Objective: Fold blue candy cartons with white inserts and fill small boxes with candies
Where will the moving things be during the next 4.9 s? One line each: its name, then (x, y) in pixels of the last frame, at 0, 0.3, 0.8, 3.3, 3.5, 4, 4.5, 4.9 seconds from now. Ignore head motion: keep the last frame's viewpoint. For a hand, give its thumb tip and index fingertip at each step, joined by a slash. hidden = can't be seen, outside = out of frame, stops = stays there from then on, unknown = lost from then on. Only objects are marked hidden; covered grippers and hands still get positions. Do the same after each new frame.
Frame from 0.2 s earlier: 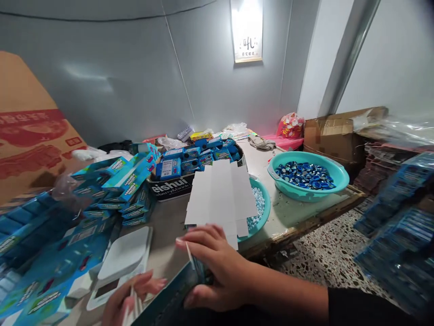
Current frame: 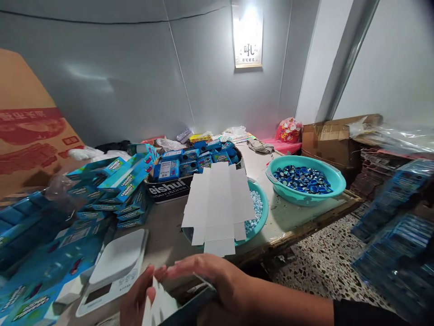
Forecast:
blue candy carton with white inside: (178, 303) (198, 292) (201, 296) outside (182, 316) outside outside outside
right hand: outside/(183, 267) (212, 314)/(187, 303) outside/(213, 252) outside outside outside outside outside

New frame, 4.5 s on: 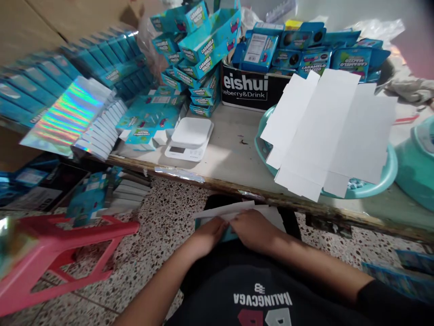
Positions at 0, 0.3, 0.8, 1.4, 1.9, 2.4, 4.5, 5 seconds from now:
blue candy carton with white inside: (234, 220) (234, 218) (237, 218) (237, 215) (214, 225) (169, 207) (214, 214) (189, 205)
left hand: (227, 222)/(226, 229) (227, 234)/(223, 234) (228, 236)/(217, 234) (229, 238)/(222, 232) (203, 235)/(192, 238) unknown
right hand: (234, 231)/(235, 231) (234, 233)/(235, 232) (234, 238)/(236, 230) (236, 234)/(235, 233) (209, 289)/(206, 282) (210, 225)/(204, 205) (234, 228)/(232, 226) (220, 227)/(219, 205)

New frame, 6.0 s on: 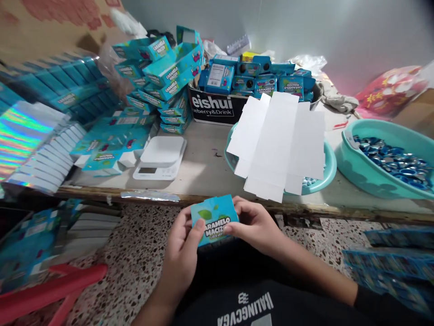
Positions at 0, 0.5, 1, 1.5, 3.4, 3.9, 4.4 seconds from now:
blue candy carton with white inside: (215, 222) (226, 260) (187, 248) (200, 261) hidden outside outside
left hand: (202, 217)/(198, 203) (222, 242)/(220, 257) (203, 250)/(164, 227) (237, 289)/(192, 233) unknown
right hand: (221, 234)/(233, 223) (228, 288)/(234, 257) (193, 267)/(199, 258) (210, 279)/(203, 263) (223, 238)/(212, 239) unknown

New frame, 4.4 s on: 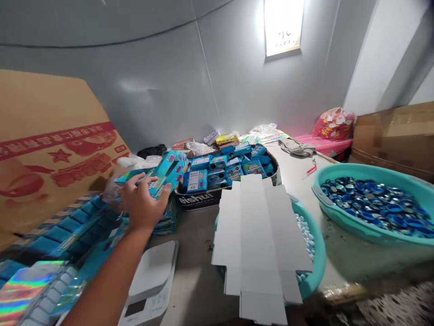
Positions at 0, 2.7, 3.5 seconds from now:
right hand: (254, 325)/(247, 317) outside outside

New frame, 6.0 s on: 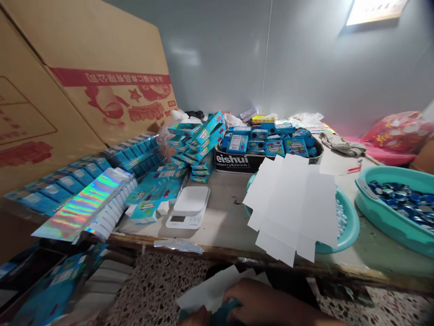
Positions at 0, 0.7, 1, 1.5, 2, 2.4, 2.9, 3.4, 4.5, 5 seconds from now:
blue candy carton with white inside: (216, 294) (214, 298) (217, 294) (216, 298) (226, 289) (229, 289) (231, 288) (225, 292) (242, 302) (246, 307)
right hand: outside/(223, 314) outside (219, 325)/(232, 321) outside/(224, 315) (234, 320)/(224, 308) (235, 308)/(222, 309) (234, 316)/(222, 313) (234, 316)/(219, 320) outside outside

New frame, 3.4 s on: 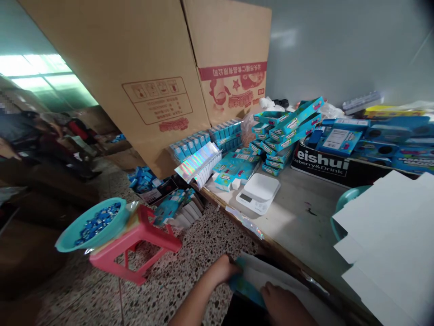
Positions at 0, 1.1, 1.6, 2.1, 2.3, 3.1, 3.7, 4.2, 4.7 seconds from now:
blue candy carton with white inside: (271, 285) (293, 312) (293, 320) (296, 320) (297, 322) outside (295, 316) (292, 310) (289, 308)
right hand: (277, 314)/(260, 303) outside outside outside outside outside outside (278, 322)/outside outside

